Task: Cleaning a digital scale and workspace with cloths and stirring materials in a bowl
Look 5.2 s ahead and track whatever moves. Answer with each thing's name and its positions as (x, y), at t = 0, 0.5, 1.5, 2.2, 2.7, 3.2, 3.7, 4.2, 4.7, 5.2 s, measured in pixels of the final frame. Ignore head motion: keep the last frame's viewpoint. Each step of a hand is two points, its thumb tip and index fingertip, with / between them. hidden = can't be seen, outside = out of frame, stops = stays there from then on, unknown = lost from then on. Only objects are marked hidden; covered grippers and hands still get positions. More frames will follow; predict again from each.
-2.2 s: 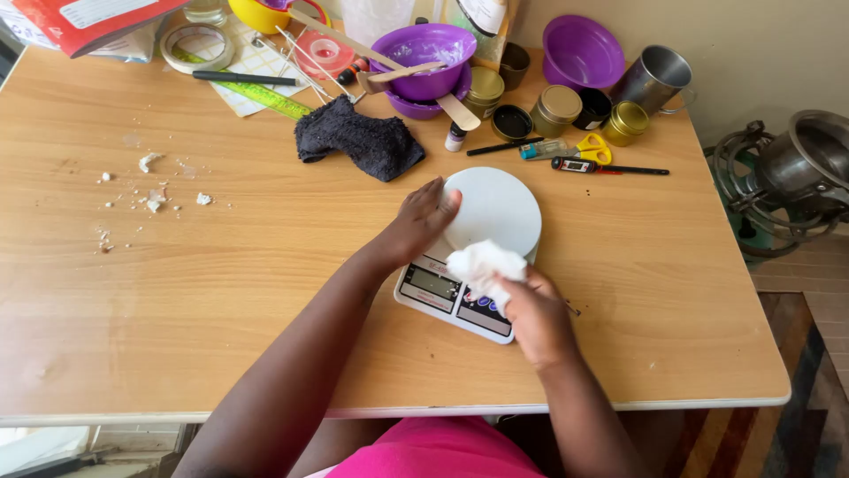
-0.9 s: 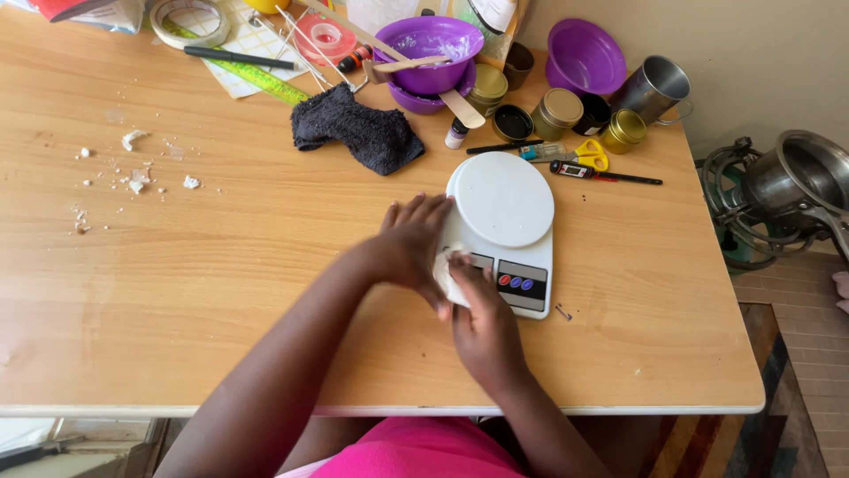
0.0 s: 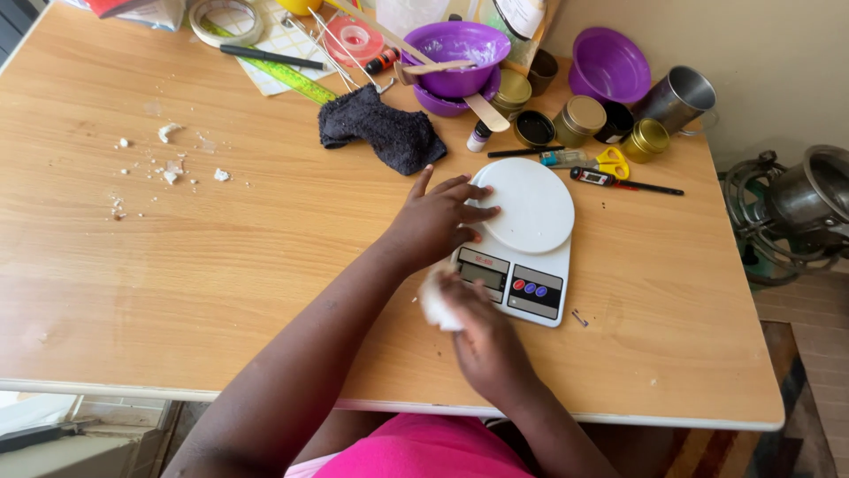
white digital kitchen scale: (516, 240) (516, 240) (516, 240) (516, 240) (527, 225) stops
white cleaning wipe: (439, 300) (502, 255) (492, 280) (477, 263) (551, 301) (522, 272) (534, 263) (614, 225) (537, 225) (591, 248)
left hand: (476, 241)/(499, 211) (475, 220)/(493, 191) (468, 194)/(462, 158) (469, 294)/(474, 181) (486, 313)/(476, 186) (487, 314)/(479, 193) stops
right hand: (460, 323)/(433, 286) (518, 275)/(497, 241) (519, 296)/(503, 269) (478, 300)/(462, 267) (556, 329)/(556, 290) (521, 303)/(505, 266) (520, 296)/(519, 254) (640, 238)/(635, 201) (537, 260)/(514, 227) (610, 269)/(606, 242)

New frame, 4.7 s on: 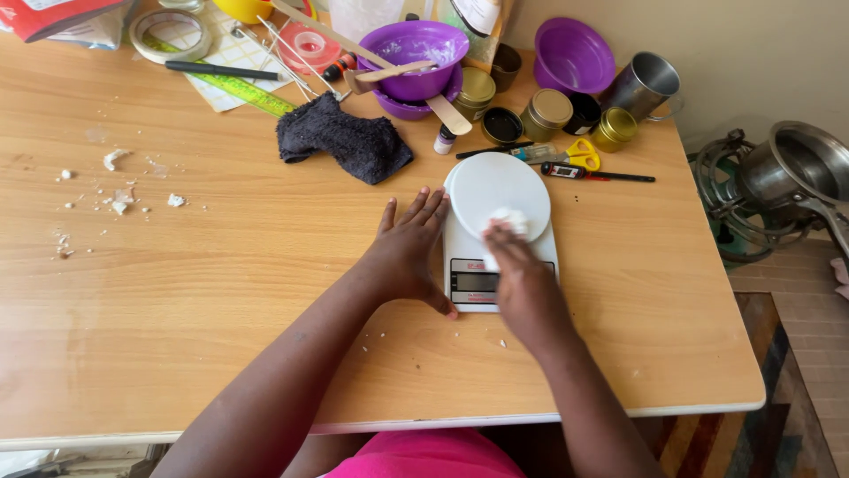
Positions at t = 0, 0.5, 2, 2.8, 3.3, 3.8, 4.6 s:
white cleaning wipe: (505, 230) (561, 248) (472, 245) (492, 274) (474, 251) (535, 248) (581, 264)
left hand: (465, 323)/(448, 201) (463, 322)/(445, 201) (461, 321)/(436, 178) (469, 320)/(444, 186) (469, 311)/(443, 178) (468, 312)/(438, 170) (466, 311)/(448, 184)
right hand: (508, 265)/(483, 233) (581, 269)/(575, 241) (502, 257)/(491, 239) (522, 290)/(503, 257) (476, 277)/(467, 252) (555, 247)/(548, 218) (596, 277)/(586, 249)

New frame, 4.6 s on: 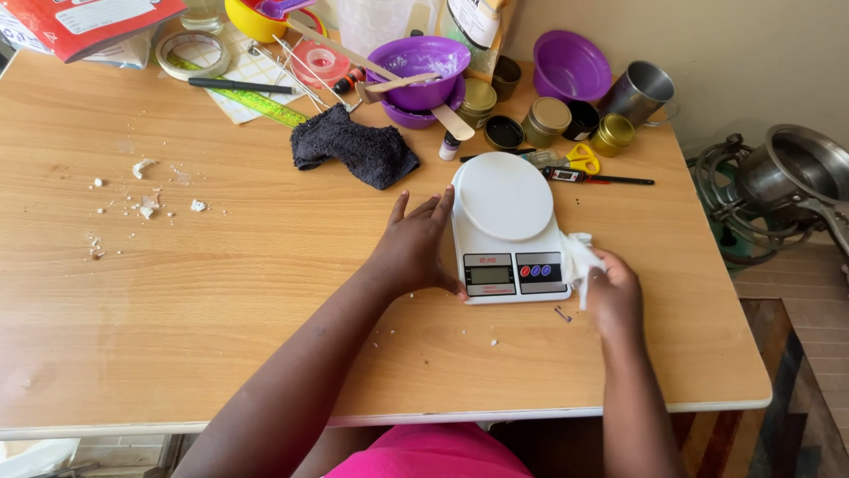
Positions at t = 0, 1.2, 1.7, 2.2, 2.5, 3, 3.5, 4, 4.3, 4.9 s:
white digital kitchen scale: (508, 227) (604, 264) (603, 256) stops
white cleaning wipe: (580, 263) (634, 227) (570, 193) (527, 213) (385, 282) (496, 325) (453, 315) (364, 308) (464, 232) (512, 298)
left hand: (469, 307)/(451, 188) (520, 305)/(507, 227) (433, 230)/(427, 208) (410, 214)/(405, 208) (389, 186)/(402, 200) (378, 178)/(390, 204) (344, 164)/(367, 185) (355, 158)/(358, 152) (409, 222)/(396, 186) (485, 272)/(470, 237)
right hand: (594, 274)/(584, 248) (652, 255)/(643, 216) (543, 231)/(531, 204) (501, 237)/(506, 205) (381, 283)/(367, 270) (487, 356)/(481, 317) (483, 357)/(458, 317) (386, 334)/(345, 326) (489, 222)/(495, 189) (552, 268)/(548, 253)

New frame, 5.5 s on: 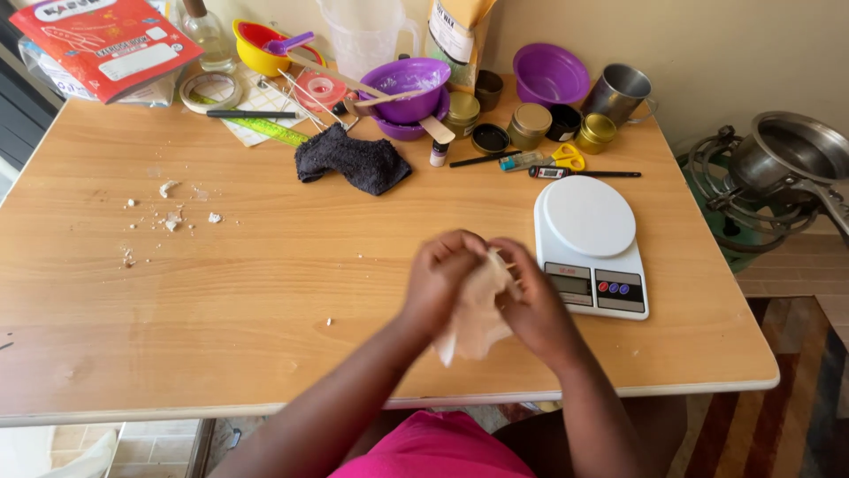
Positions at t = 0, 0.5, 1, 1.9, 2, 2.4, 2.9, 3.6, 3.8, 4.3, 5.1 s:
white cleaning wipe: (476, 309) (471, 307) (480, 309) (492, 308) (488, 311) (531, 301) (455, 307) (483, 255) (399, 247) (383, 251) (375, 257)
left hand: (478, 251)/(486, 251) (468, 235)/(482, 253) (464, 294)/(473, 254) (479, 275)/(489, 291) (485, 290)/(487, 301) (388, 204)/(402, 233) (245, 173)/(256, 189) (239, 163)/(246, 173) (227, 163)/(234, 173) (218, 156)/(224, 187) (180, 148)/(195, 178)
right hand: (499, 301)/(488, 243) (458, 321)/(448, 292) (532, 273)/(529, 268) (523, 275)/(543, 251) (532, 275)/(552, 238) (551, 310)/(543, 273) (453, 329)/(446, 287) (489, 265)/(477, 230) (390, 266)/(380, 227) (414, 280)/(390, 254) (257, 226)/(225, 236)

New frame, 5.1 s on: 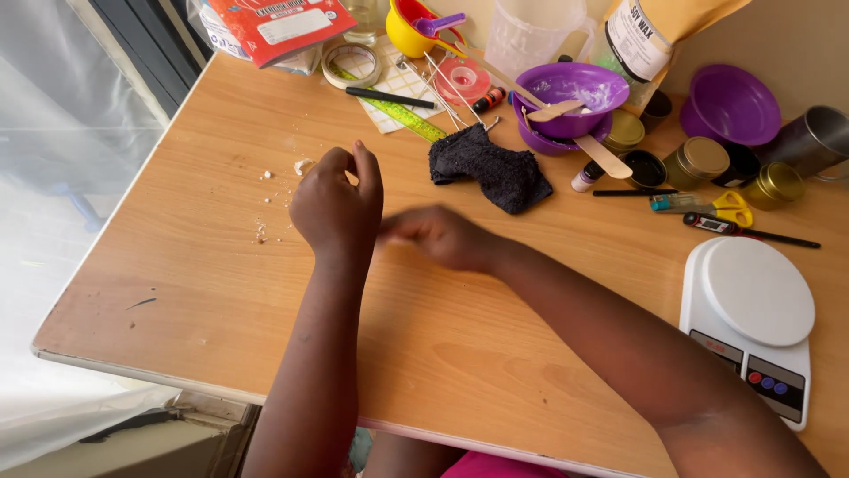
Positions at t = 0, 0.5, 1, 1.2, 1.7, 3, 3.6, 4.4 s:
white cleaning wipe: (524, 299) (513, 298) (403, 188) (395, 246) (327, 315) (377, 226) (290, 104) (340, 114)
left hand: (354, 145)/(358, 178) (364, 145)/(370, 181) (312, 136)/(341, 170) (197, 119)/(256, 148) (230, 231)/(259, 249) (219, 140)/(222, 152) (226, 136)/(231, 148) (210, 138)/(222, 145)
right hand: (402, 236)/(372, 242) (540, 317)/(508, 321) (424, 186)/(410, 162) (444, 265)/(418, 249) (348, 347)/(307, 352) (402, 211)/(379, 210) (313, 95)/(291, 84) (346, 101)/(329, 90)

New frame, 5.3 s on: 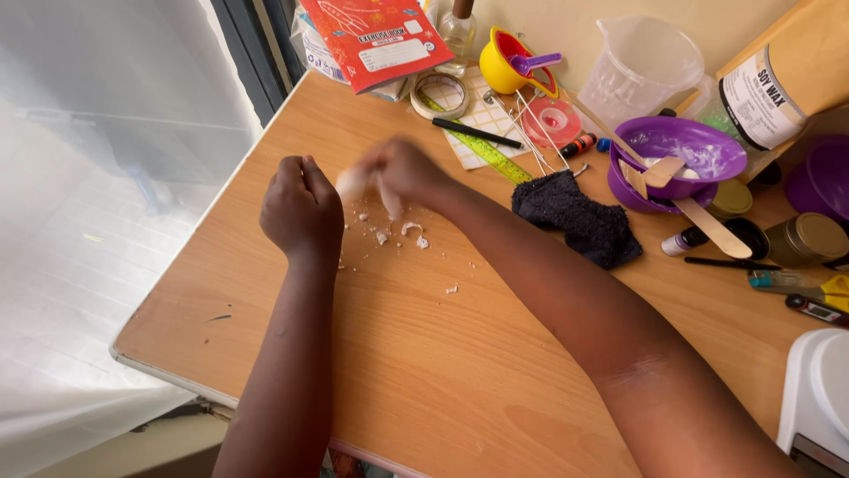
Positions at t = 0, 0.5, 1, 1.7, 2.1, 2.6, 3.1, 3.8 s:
white cleaning wipe: (367, 187) (378, 115) (380, 231) (370, 221) (365, 215) (367, 240) (370, 266) (340, 232)
left hand: (301, 162)/(308, 172) (299, 160)/(310, 169) (259, 161)/(271, 172) (244, 158)/(259, 168) (241, 159)/(258, 170) (144, 164)/(173, 166) (163, 166)/(195, 170) (253, 154)/(269, 167)
right hand: (391, 181)/(359, 190) (396, 127)/(378, 123) (390, 219)/(366, 224) (332, 222)/(312, 238) (385, 193)/(345, 209) (250, 251)/(242, 261) (388, 238)/(349, 252) (370, 220)/(325, 239)

